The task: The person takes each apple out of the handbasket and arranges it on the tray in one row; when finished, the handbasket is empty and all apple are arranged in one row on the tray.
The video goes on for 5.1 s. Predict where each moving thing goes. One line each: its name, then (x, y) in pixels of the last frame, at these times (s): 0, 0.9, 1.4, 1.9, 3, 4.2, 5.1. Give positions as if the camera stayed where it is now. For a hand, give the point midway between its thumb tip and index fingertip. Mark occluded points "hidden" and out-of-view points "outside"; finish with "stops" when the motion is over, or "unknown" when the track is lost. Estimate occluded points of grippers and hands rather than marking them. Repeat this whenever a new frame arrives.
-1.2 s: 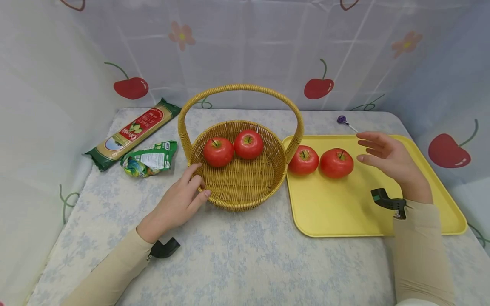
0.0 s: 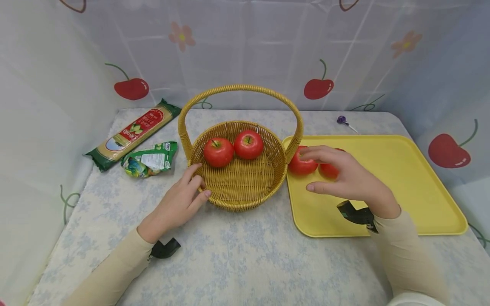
red apple: (248, 144) (248, 144) (248, 144) (248, 144) (247, 147) (246, 157) (247, 165)
right hand: (306, 174) (260, 164) (252, 148) (249, 145) (249, 154) (249, 161) (247, 169)

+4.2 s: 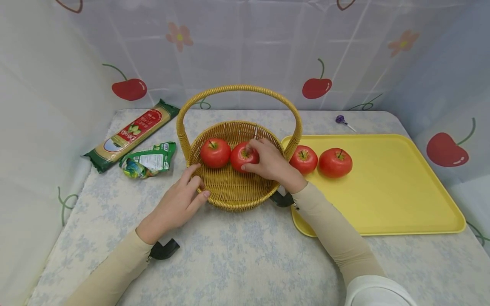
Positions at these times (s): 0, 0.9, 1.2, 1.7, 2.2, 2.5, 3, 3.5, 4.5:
red apple: (245, 157) (246, 165) (246, 167) (246, 166) stops

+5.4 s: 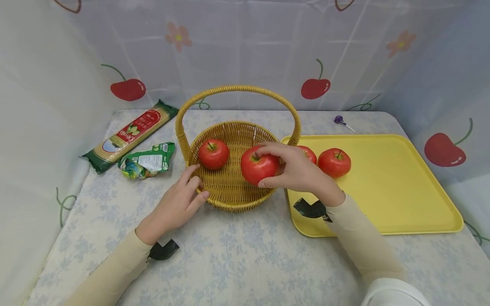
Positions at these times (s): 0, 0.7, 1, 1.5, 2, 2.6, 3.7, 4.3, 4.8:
red apple: (260, 166) (308, 174) (335, 164) (375, 150) (379, 149) (378, 153) (367, 163) stops
right hand: (259, 170) (308, 180) (336, 169) (377, 151) (385, 150) (382, 153) (367, 162) stops

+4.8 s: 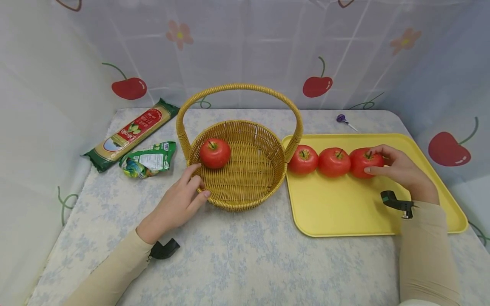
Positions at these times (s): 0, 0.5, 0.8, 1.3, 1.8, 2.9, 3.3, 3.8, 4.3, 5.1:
right hand: (368, 162) (368, 162) (369, 162) (369, 160) (373, 152) (339, 155) (309, 162) (274, 170) (243, 161) (220, 151)

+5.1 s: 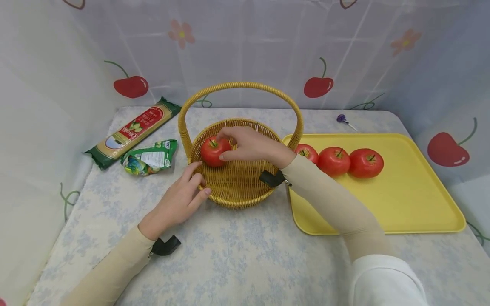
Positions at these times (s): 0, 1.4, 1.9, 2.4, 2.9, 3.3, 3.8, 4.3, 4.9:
red apple: (216, 151) (215, 152) (215, 153) (214, 154) (214, 154) (215, 155) (215, 155) (218, 156) (237, 161)
right hand: (221, 150) (216, 154) (217, 156) (216, 156) (216, 157) (215, 158) (213, 156) (217, 157) (236, 164)

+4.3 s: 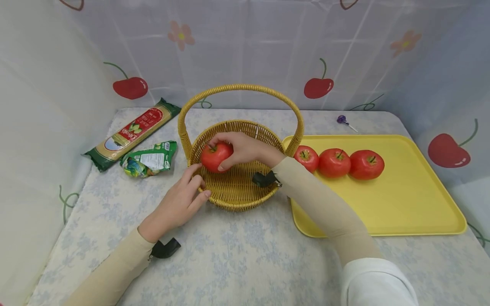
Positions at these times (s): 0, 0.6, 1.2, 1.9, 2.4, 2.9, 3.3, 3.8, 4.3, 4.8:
red apple: (217, 157) (237, 163) (257, 166) (299, 164) (355, 168) (395, 154) (407, 155) (407, 157) (403, 162) (399, 165)
right hand: (217, 158) (236, 166) (258, 171) (302, 169) (358, 171) (398, 152) (409, 153) (409, 155) (403, 159) (398, 163)

